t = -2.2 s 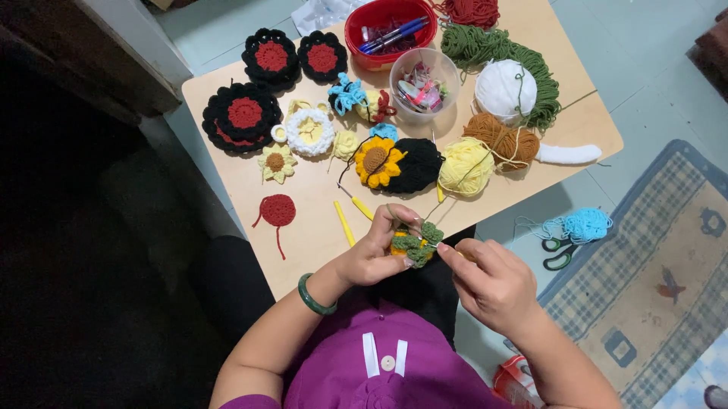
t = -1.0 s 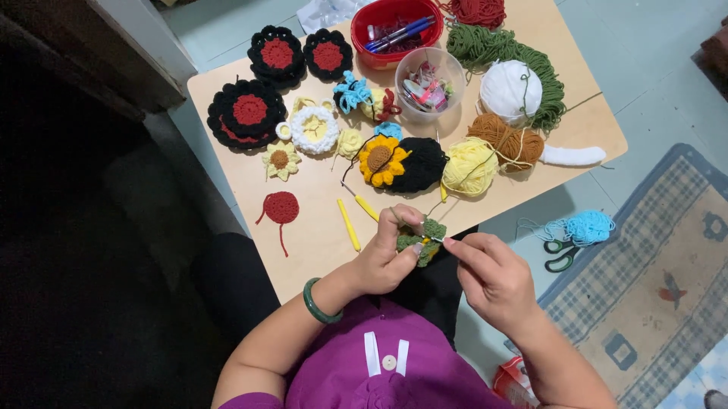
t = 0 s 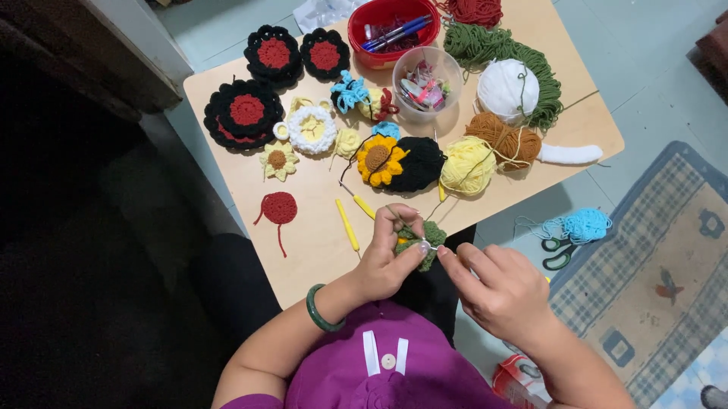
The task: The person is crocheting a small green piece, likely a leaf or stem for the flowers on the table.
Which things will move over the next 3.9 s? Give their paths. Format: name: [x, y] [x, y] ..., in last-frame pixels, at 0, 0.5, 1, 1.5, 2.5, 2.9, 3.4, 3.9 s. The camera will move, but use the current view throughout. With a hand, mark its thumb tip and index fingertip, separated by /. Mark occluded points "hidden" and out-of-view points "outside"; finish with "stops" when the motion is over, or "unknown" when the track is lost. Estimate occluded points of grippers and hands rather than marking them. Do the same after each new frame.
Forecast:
green and yellow crochet flower: [422, 242] [423, 244] [424, 244] [429, 237] [438, 243] [429, 251] [433, 259] [417, 237]
yellow-handled crochet hook: [441, 251] [444, 246] [441, 252] [445, 242] [444, 241] [447, 241] [457, 250] [442, 232]
left hand: [421, 246]/[415, 219] [415, 245]/[412, 219] [405, 238]/[404, 224] [422, 249]/[423, 233] [421, 247]/[423, 224] [411, 239]/[418, 210] [410, 244]/[423, 212] [422, 255]/[425, 186]
right hand: [462, 265]/[443, 249] [468, 257]/[451, 247] [463, 263]/[445, 253] [468, 258]/[450, 246] [468, 256]/[451, 242] [459, 247]/[448, 243] [461, 254]/[458, 250] [454, 238]/[444, 232]

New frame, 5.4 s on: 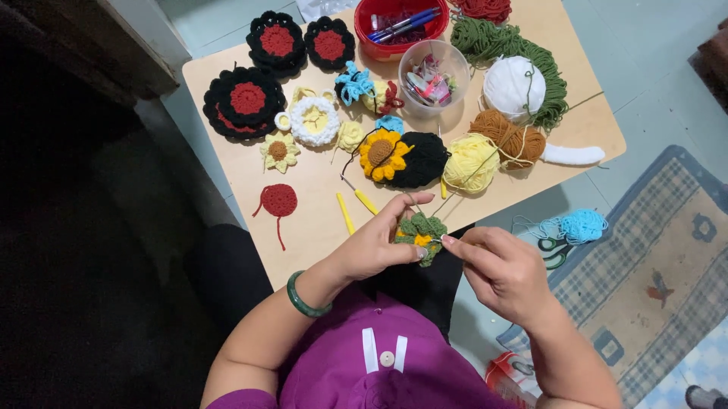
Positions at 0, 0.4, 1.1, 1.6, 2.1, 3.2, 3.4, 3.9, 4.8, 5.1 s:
green and yellow crochet flower: [422, 237] [422, 237] [422, 233] [420, 223] [417, 215] [428, 210] [426, 213] [430, 219] [426, 225] [422, 227]
yellow-handled crochet hook: [444, 241] [454, 239] [456, 247] [452, 240] [447, 234] [447, 222] [446, 231] [449, 239] stops
left hand: [423, 256]/[430, 199] [425, 252]/[428, 198] [426, 252]/[426, 197] [432, 244]/[420, 189] [429, 233]/[410, 180] [417, 225]/[410, 187] [419, 224]/[404, 180] [423, 228]/[403, 173] [413, 235]/[402, 174] [408, 232]/[410, 174]
right hand: [465, 253]/[443, 244] [462, 251]/[445, 242] [460, 259]/[444, 246] [452, 253]/[440, 239] [450, 241]/[437, 230] [451, 234]/[444, 219] [449, 234]/[449, 221] [450, 238]/[449, 230] [454, 241]/[451, 236] [456, 247]/[452, 243]

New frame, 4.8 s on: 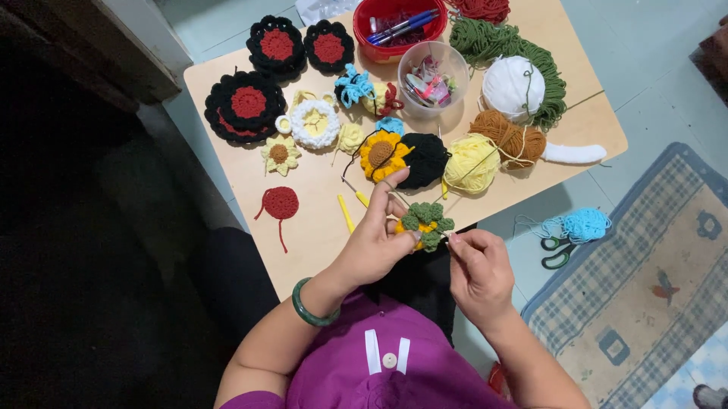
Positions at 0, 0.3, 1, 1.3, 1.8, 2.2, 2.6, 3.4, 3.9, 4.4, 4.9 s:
green and yellow crochet flower: [425, 226] [422, 228] [421, 233] [427, 227] [418, 239] stops
yellow-handled crochet hook: [448, 237] [450, 240] [452, 249] [451, 235] [447, 246] [446, 253] stops
left hand: [413, 236]/[401, 175] [407, 233]/[410, 175] [407, 230]/[418, 190] [435, 241]/[434, 181] [431, 258]/[434, 195] [440, 264]/[426, 195] [433, 265]/[428, 192] [425, 278]/[439, 179] [414, 272]/[445, 190] [413, 272]/[457, 206] [411, 267]/[451, 209]
right hand: [454, 242]/[450, 237] [456, 248]/[452, 243] [460, 253]/[453, 243] [467, 252]/[449, 231] [463, 255]/[441, 236] [455, 258]/[442, 245] [454, 259]/[447, 248] [458, 259]/[451, 251] [462, 266]/[454, 257] [463, 265]/[454, 259] [463, 258]/[451, 256]

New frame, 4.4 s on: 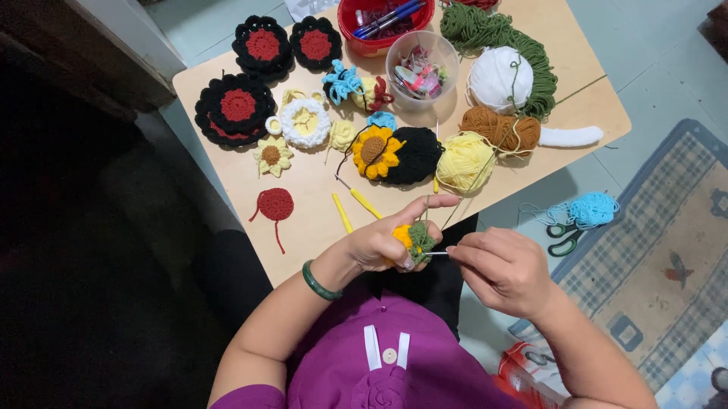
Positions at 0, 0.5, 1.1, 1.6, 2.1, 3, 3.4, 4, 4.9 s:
green and yellow crochet flower: [414, 240] [415, 238] [420, 232] [425, 229] [417, 223] [394, 213] [409, 220] [404, 216] [408, 220]
yellow-handled crochet hook: [446, 253] [445, 250] [438, 242] [441, 242] [443, 242] [418, 238] [439, 228] [429, 226] [435, 234]
left hand: [409, 268]/[451, 199] [407, 263]/[447, 201] [427, 253]/[422, 215] [422, 239]/[407, 216] [413, 226]/[409, 184] [382, 218]/[377, 184] [396, 213]/[391, 176] [393, 212]/[394, 179] [405, 225]/[398, 180]
right hand: [459, 258]/[450, 253] [459, 251]/[447, 250] [440, 247]/[431, 228] [448, 254]/[434, 244] [435, 243]/[440, 219] [424, 241]/[416, 222] [437, 234]/[436, 213] [431, 232]/[421, 211] [439, 239]/[429, 211]

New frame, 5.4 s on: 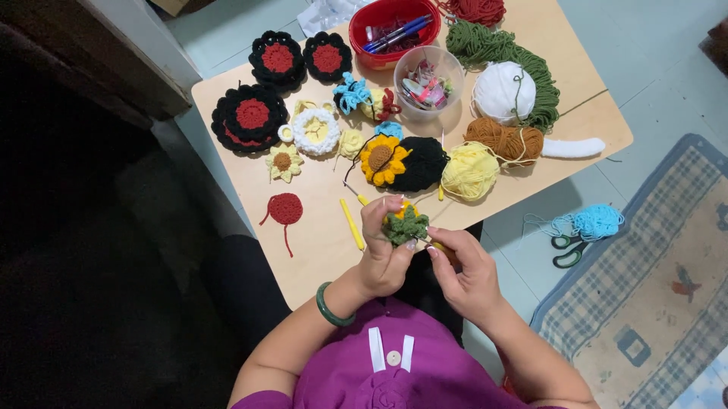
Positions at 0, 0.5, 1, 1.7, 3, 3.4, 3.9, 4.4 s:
green and yellow crochet flower: [406, 225] [413, 228] [418, 223] [434, 213] [426, 235] [427, 236] [435, 243] [437, 232]
yellow-handled crochet hook: [438, 247] [442, 244] [442, 237] [450, 234] [440, 246] [437, 247] [450, 238] [453, 232]
left hand: [410, 243]/[384, 200] [421, 244]/[395, 188] [422, 237]/[384, 179] [433, 262]/[448, 244] [423, 240]/[410, 172] [422, 243]/[421, 171] [414, 247]/[403, 246] [439, 252]/[458, 203]
right hand: [431, 251]/[427, 231] [438, 248]/[437, 228] [448, 238]/[438, 213] [465, 230]/[446, 212] [448, 249]/[437, 233] [444, 250]/[433, 235] [461, 250]/[449, 236] [465, 248]/[455, 234]

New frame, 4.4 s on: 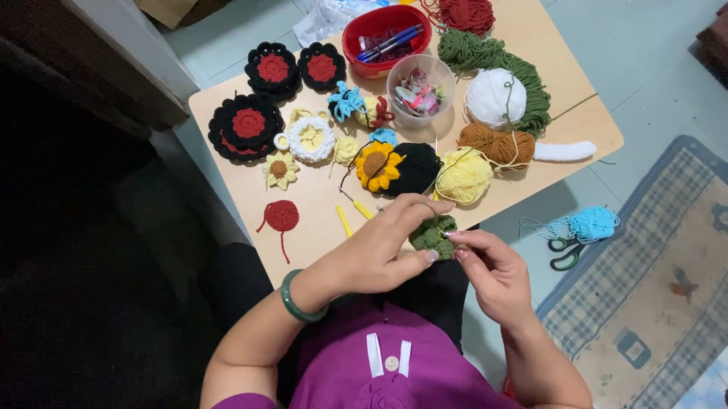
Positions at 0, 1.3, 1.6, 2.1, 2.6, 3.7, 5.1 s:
green and yellow crochet flower: [433, 236] [432, 237] [434, 241] [429, 243] [431, 251] [423, 253] [433, 251]
yellow-handled crochet hook: [449, 236] [449, 246] [454, 248] [453, 247] [462, 256] [459, 252] [451, 277]
left hand: [435, 255]/[453, 207] [435, 260]/[457, 257] [429, 253]/[432, 217] [426, 253]/[435, 208] [430, 262]/[444, 214] [425, 261]/[439, 202] [430, 261]/[454, 231]

